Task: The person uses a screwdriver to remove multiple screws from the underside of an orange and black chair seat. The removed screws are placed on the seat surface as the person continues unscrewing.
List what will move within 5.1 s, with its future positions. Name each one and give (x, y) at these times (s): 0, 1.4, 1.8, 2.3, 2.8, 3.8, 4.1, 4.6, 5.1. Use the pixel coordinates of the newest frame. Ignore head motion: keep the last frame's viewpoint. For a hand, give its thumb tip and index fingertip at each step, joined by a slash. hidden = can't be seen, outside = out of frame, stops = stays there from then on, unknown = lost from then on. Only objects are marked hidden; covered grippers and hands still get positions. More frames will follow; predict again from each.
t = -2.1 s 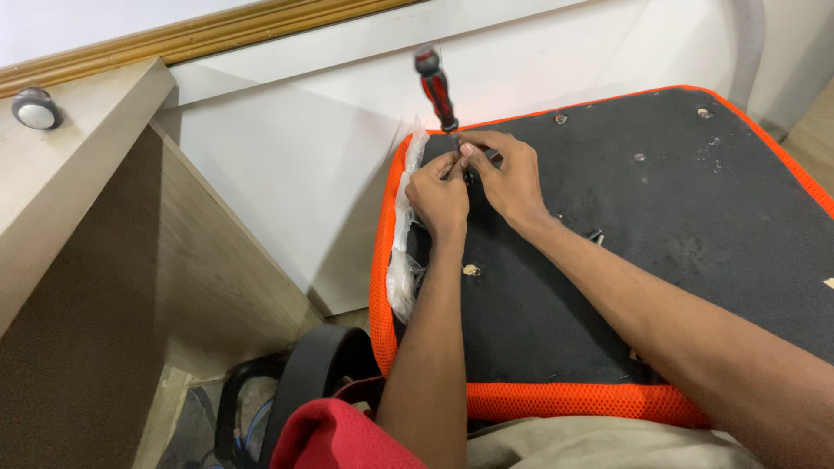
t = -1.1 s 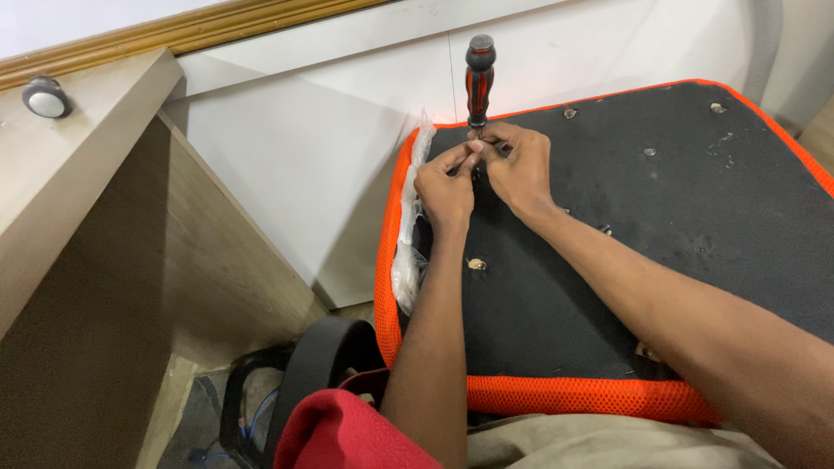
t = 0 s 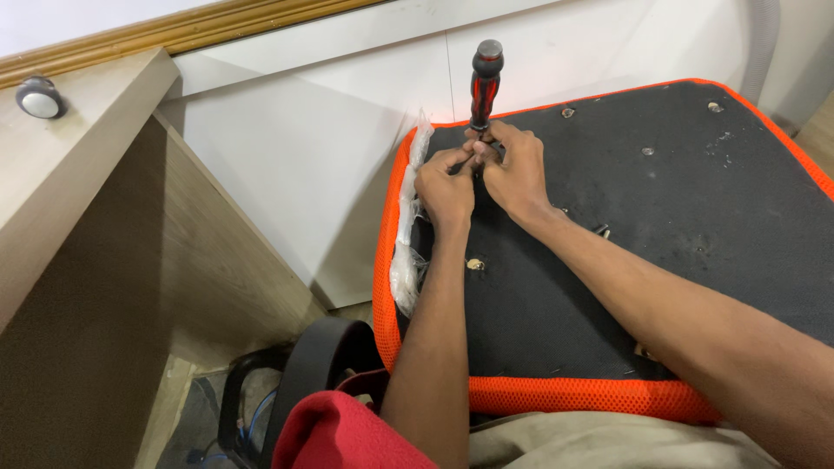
red and black screwdriver: (482, 104) (549, 118) (558, 91) (652, 74) (684, 49) (661, 27) (662, 33) (658, 43) (654, 34)
dark metal screw: (476, 175) hidden hidden hidden hidden (617, 160) stops
dark metal screw: (648, 151) (648, 151) (648, 151) hidden hidden (655, 109) stops
orange and black chair seat: (619, 236) (619, 236) (619, 236) (621, 239) (656, 214) (646, 204) stops
left hand: (476, 156)/(471, 146) (468, 153)/(461, 151) (497, 176)/(496, 172) (512, 168)/(511, 168) (577, 128)/(565, 137) (590, 112)/(600, 96) (594, 114)/(615, 84) (620, 109)/(626, 97) (628, 100)/(627, 91)
right hand: (477, 143)/(471, 133) (503, 121)/(511, 116) (502, 98)/(512, 92) (595, 92)/(597, 95) (633, 63)/(631, 76) (636, 64)/(647, 83) (636, 71)/(645, 83) stops

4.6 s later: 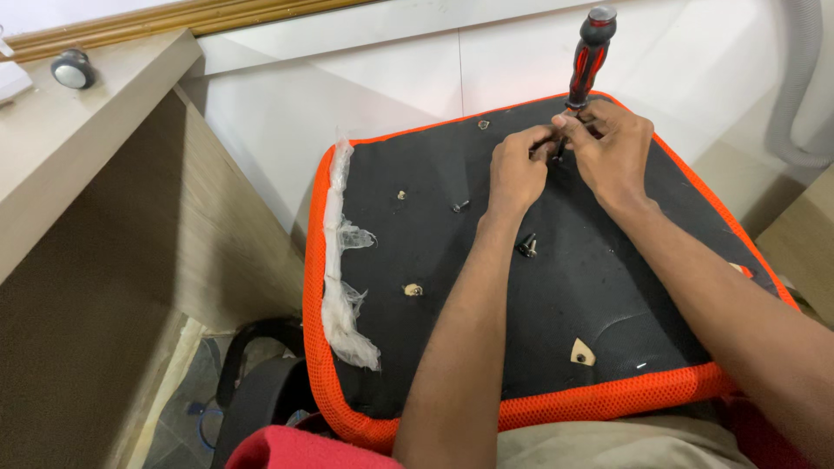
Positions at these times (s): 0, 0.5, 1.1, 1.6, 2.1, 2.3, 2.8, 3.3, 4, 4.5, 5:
red and black screwdriver: (581, 86) (577, 77) (578, 75) (600, 82) (597, 72) (594, 69) (590, 70) (574, 73) stops
left hand: (547, 145)/(555, 133) (553, 137)/(554, 128) (555, 136)/(560, 136) (570, 137)/(562, 139) (561, 136)/(566, 139) (561, 136)/(567, 138) (557, 138)/(565, 133) (555, 138)/(564, 137) (567, 129)/(566, 128) (558, 135)/(558, 135) (561, 136)/(560, 140)
right hand: (559, 115)/(566, 121) (557, 113)/(567, 121) (557, 117)/(565, 118) (571, 85)/(595, 93) (588, 80)/(574, 93) (589, 80)/(564, 93) (571, 85)/(578, 84) (577, 85)/(563, 86) (576, 115)/(576, 104) (561, 112)/(568, 108) (564, 115)/(564, 112)

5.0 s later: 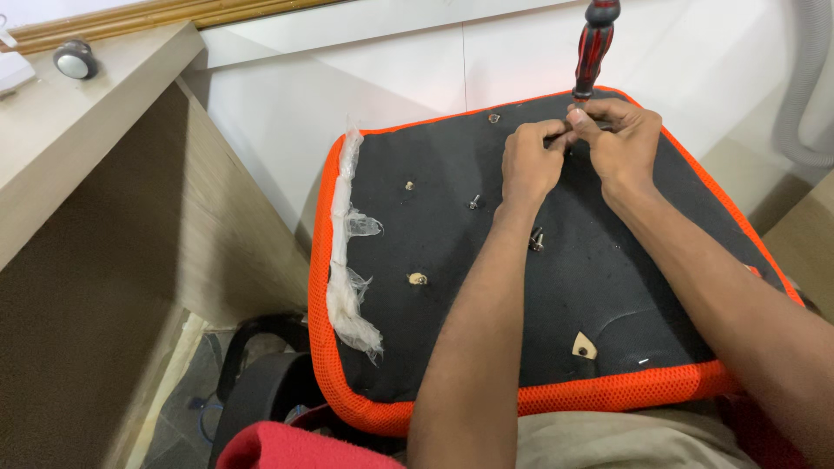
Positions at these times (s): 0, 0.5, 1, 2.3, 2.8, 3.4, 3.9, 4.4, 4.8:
left hand: (568, 136)/(568, 140) (567, 133)/(567, 131) (565, 134)/(569, 129) (566, 134)/(564, 128) (563, 133)/(564, 131) (566, 133)/(567, 131) (565, 130)/(566, 125) stops

